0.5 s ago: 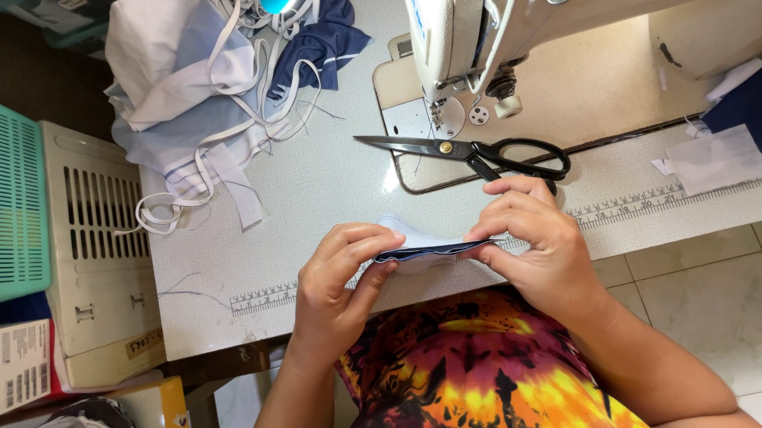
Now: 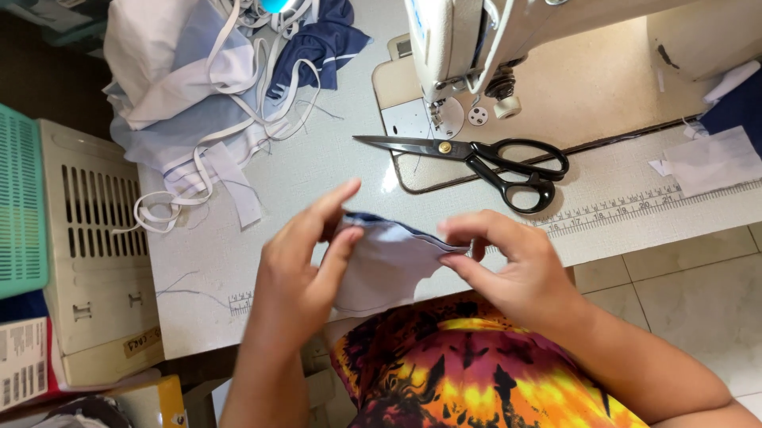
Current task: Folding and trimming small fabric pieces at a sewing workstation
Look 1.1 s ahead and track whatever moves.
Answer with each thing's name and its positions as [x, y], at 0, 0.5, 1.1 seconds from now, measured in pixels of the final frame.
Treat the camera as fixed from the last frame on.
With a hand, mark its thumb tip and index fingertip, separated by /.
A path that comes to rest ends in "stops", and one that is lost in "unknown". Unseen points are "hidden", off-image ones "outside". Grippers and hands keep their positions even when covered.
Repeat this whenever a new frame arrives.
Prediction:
light blue and navy fabric piece: [393, 262] [376, 239] [386, 234]
black tailor scissors: [470, 155] [470, 155] [621, 149]
left hand: [356, 234]/[354, 184] [371, 187]/[377, 176] [389, 181]/[394, 165]
right hand: [444, 260]/[443, 230] [474, 189]/[476, 151] [631, 192]/[654, 145]

